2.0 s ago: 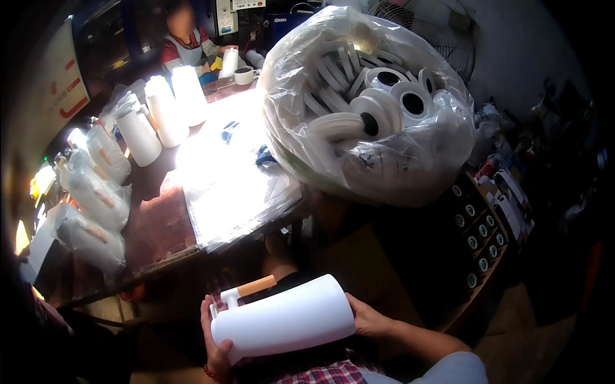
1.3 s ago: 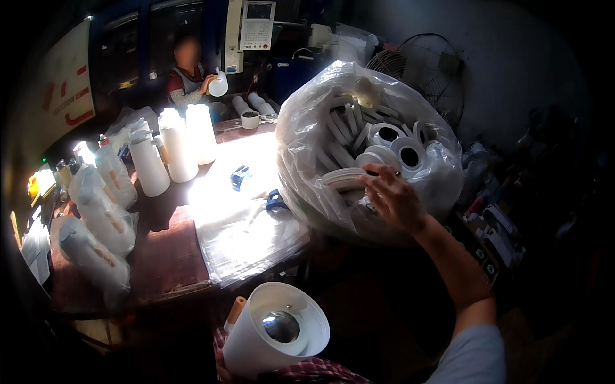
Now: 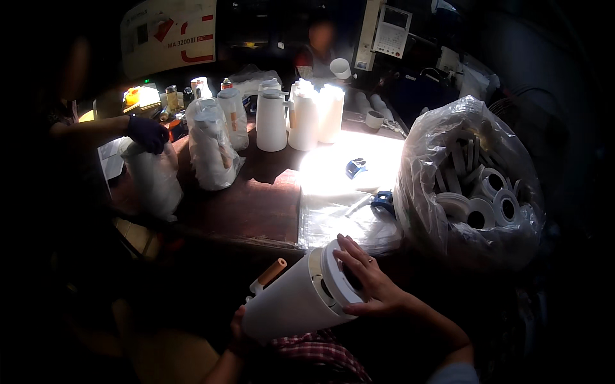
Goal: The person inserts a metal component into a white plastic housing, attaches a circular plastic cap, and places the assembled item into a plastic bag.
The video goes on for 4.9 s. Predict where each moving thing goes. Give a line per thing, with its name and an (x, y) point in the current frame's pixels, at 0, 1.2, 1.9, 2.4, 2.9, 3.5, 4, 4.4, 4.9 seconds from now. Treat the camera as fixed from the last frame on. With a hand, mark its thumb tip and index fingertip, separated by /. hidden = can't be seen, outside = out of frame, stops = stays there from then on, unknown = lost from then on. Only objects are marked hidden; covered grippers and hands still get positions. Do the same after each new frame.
white plastic jug with wooden handle: (296, 300) (274, 312) (277, 313) (286, 291) (287, 295) (276, 300) (264, 298) (226, 303) (232, 320)
round white cap with black centre: (346, 275) hidden hidden hidden hidden hidden hidden (272, 293) (261, 314)
left hand: (239, 304)/(267, 301) (207, 303)/(234, 302) (203, 294)/(230, 289) (196, 293)/(224, 283) (251, 339)/(203, 292) (204, 307)/(209, 280) (210, 326)/(190, 285) (171, 305)/(186, 289) (188, 309)/(205, 305)
right hand: (345, 312)/(339, 250) (342, 337)/(335, 272) (348, 350)/(345, 290) (350, 322)/(348, 261) (365, 260)/(351, 247) (346, 301)/(339, 276) (358, 271)/(332, 247) (266, 331)/(265, 267) (284, 331)/(265, 331)

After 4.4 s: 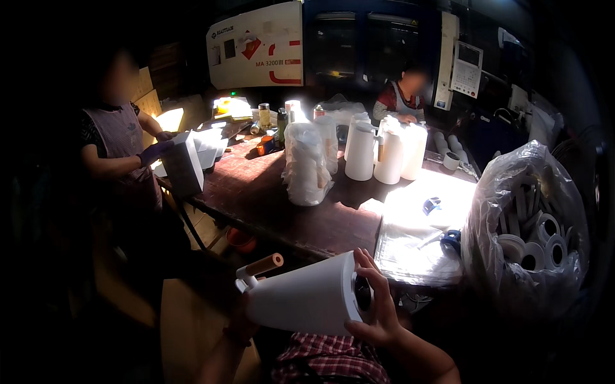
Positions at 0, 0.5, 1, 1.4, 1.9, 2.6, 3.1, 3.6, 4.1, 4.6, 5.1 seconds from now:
white plastic jug with wooden handle: (306, 299) (300, 317) (303, 342) (317, 348) (373, 332) (367, 323) (355, 330) (341, 331) (344, 327) (344, 327) (336, 320)
round white cap with black centre: (357, 293) (337, 313) (335, 340) hidden hidden hidden hidden hidden hidden hidden hidden
clear plastic bag: (419, 242) (419, 242) (419, 242) (419, 242) (419, 242) (419, 242) (419, 242) (428, 240) (395, 229) (351, 278) (335, 311)
left hand: (246, 290)/(264, 281) (256, 299)/(273, 301) (269, 321)/(282, 325) (286, 328)/(299, 338) (335, 359)/(342, 332) (318, 327)/(309, 293) (339, 370)/(350, 353) (359, 287)/(354, 291) (364, 276)/(364, 279) (320, 314)/(320, 310) (300, 383)/(301, 381)
right hand: (341, 324)/(359, 269) (351, 332)/(337, 326) (361, 365)/(336, 361) (367, 366)/(354, 359) (402, 317)/(399, 319) (418, 313)/(414, 304) (386, 296)/(377, 303) (426, 263)/(431, 263) (368, 270)/(363, 280) (380, 307)/(380, 320) (361, 376)/(359, 360)

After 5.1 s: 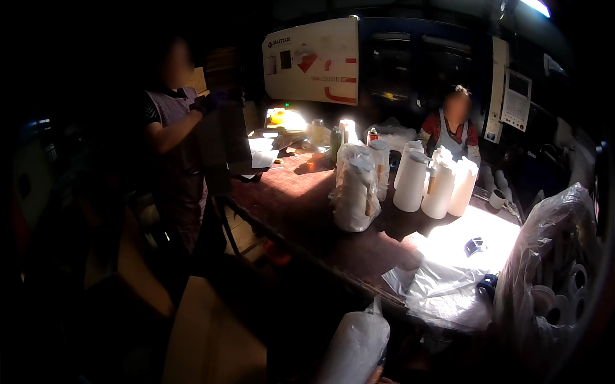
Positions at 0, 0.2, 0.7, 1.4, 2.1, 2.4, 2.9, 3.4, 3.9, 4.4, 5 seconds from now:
white plastic jug with wooden handle: (356, 350) (350, 347) (371, 267) (344, 204) (339, 204) stops
clear plastic bag: (357, 344) (352, 342) (369, 267) (344, 206) (339, 207) stops
white plastic jug with wooden handle: (410, 181) (410, 181) (410, 181) (410, 181) (416, 192) (401, 265) (382, 362) (380, 359) (371, 363) (375, 371) (370, 366)
left hand: outside outside (356, 346)/(362, 339) (363, 273)/(364, 267) (360, 262)/(360, 260) (354, 248)/(366, 252) (388, 308)/(384, 324) (407, 313)/(403, 310) (390, 307)/(381, 322) (383, 317)/(379, 329) (385, 306)/(398, 322)
right hand: outside outside/(362, 378) (400, 295)/(392, 295) (350, 203)/(350, 207) (417, 191)/(415, 195) (402, 305)/(398, 299) outside unknown

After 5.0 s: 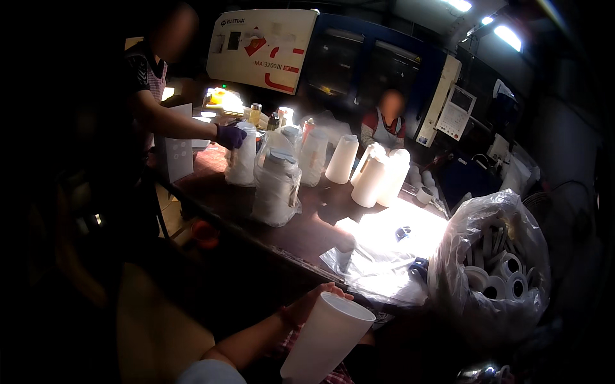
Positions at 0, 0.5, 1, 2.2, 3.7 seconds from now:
white plastic jug with wooden handle: (325, 341) (320, 316) (309, 331) (332, 305) (370, 346)
shiny metal flask liner: (480, 372) (369, 258) (331, 263) (346, 290) hidden
left hand: (328, 283)/(342, 297) (314, 266)/(338, 281) (311, 255)/(339, 263) (332, 271)/(351, 280) (331, 340)/(321, 310)
right hand: outside/(501, 373) (387, 283)/(386, 271) (351, 303)/(336, 296) (362, 292)/(354, 278) (379, 354)/(389, 324)

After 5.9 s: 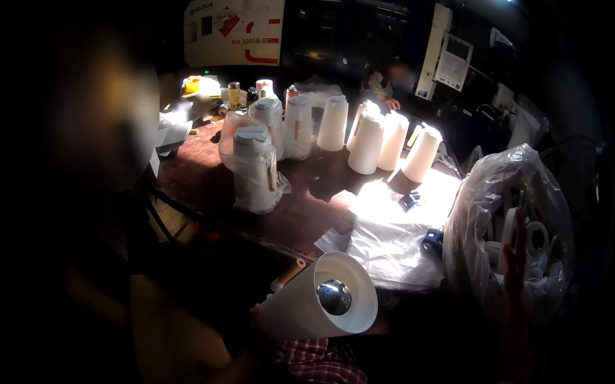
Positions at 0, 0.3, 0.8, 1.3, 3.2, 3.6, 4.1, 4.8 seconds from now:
white plastic jug with wooden handle: (312, 300) (308, 313) (303, 327) (314, 317) (330, 323) (334, 321) (313, 332) (315, 348)
round white cap with black centre: hidden (360, 304) (356, 322) hidden hidden hidden (375, 333) (371, 356)
left hand: (254, 305)/(285, 301) (251, 308)/(285, 307) (252, 313)/(281, 319) (222, 292)/(234, 270) (286, 358)/(253, 303) (271, 342)/(258, 294) (249, 309)/(273, 311) (267, 322)/(285, 330)
right hand: (506, 247)/(519, 214) (348, 337)/(351, 276) (343, 349)/(348, 296) (400, 298)/(366, 284) (407, 305)/(379, 296) (420, 328)/(402, 300) (388, 342)/(377, 346) (378, 366)/(378, 362)

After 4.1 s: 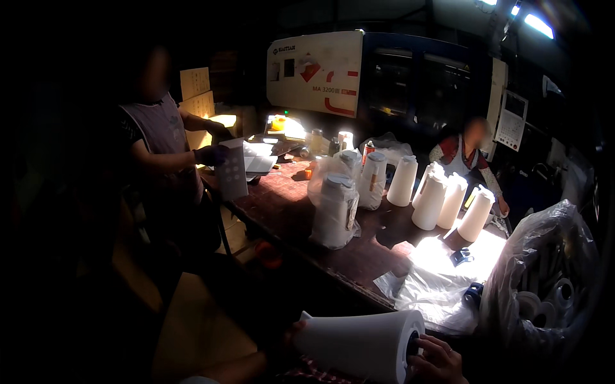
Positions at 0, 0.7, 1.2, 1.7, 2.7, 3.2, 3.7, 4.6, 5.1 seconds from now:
white plastic jug with wooden handle: (357, 346) (352, 365) (393, 368) (400, 377) (367, 338) (371, 344) (357, 342) (355, 343) hidden
round white cap with black centre: (411, 348) (402, 373) hidden hidden hidden hidden hidden hidden hidden
left hand: (304, 321)/(323, 328) (313, 338)/(325, 350) outside/(358, 351) outside (373, 314)/(372, 323) (381, 319)/(372, 327) (357, 295)/(354, 286) (212, 188)/(231, 193) (217, 190)/(233, 197)
right hand: (420, 359)/(411, 358) (404, 383)/(406, 379) (429, 354)/(413, 353) (432, 353)/(413, 355) (390, 319)/(387, 323) (440, 296)/(438, 298) (374, 339)/(371, 324) (370, 337)/(369, 323) unknown

